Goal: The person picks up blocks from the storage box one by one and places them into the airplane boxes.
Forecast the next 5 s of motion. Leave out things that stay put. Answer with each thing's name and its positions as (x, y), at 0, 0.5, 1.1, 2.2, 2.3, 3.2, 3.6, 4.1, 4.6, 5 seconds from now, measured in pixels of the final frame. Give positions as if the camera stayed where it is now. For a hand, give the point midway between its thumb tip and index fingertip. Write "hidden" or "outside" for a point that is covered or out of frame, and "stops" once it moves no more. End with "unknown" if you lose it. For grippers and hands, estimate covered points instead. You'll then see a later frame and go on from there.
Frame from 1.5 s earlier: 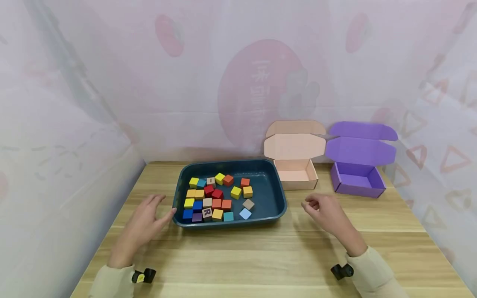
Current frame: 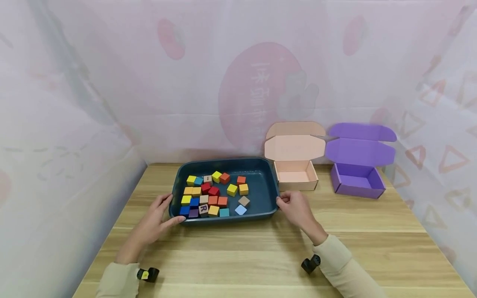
peach cardboard box: (295, 160) (295, 160) (295, 161) (296, 171) (297, 173) (297, 180) stops
right hand: (269, 198) (296, 185) (309, 177) (315, 189) (315, 191) (317, 196) (315, 188) (275, 185) (247, 191) (239, 198)

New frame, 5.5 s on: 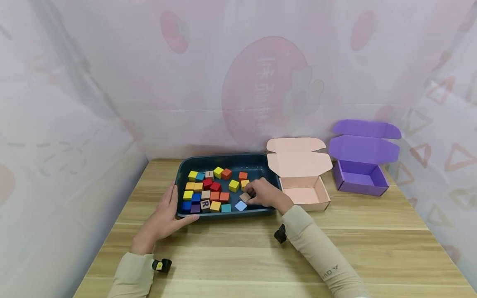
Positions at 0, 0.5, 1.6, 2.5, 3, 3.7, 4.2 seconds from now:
plain wooden block: (245, 197) (251, 192) (290, 190) (286, 190) (285, 187) hidden hidden
right hand: (238, 198) (244, 194) (284, 190) (281, 195) (281, 192) (276, 179) (247, 191)

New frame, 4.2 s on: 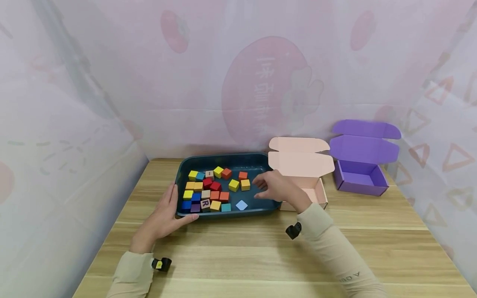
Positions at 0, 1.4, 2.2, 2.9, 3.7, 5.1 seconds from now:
light blue block: (241, 205) (249, 195) (285, 182) (288, 193) (285, 192) hidden
right hand: (247, 191) (244, 195) (280, 184) (282, 194) (277, 196) (244, 179)

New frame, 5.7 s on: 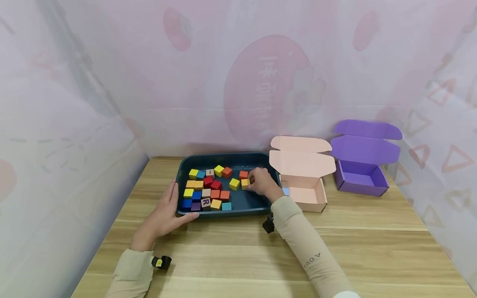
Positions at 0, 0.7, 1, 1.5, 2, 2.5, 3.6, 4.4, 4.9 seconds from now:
yellow-orange block: (245, 184) (259, 179) (274, 179) (291, 185) (289, 193) (287, 196) stops
right hand: (240, 184) (254, 180) (269, 181) (286, 188) (284, 195) (283, 198) (283, 199) (282, 187) (248, 178)

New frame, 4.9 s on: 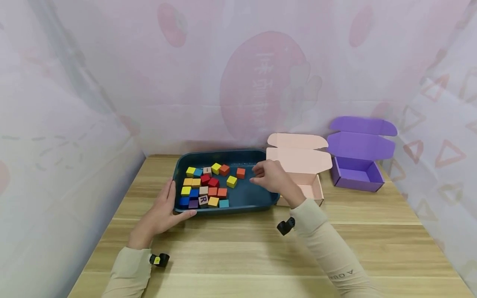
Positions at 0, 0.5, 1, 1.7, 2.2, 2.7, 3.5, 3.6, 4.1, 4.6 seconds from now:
yellow block: (232, 181) (232, 181) (232, 181) (246, 176) (281, 173) (294, 179) (290, 186) stops
right hand: (245, 175) (229, 180) (226, 181) (241, 176) (275, 173) (288, 180) (285, 186) (285, 185) (285, 177) unknown

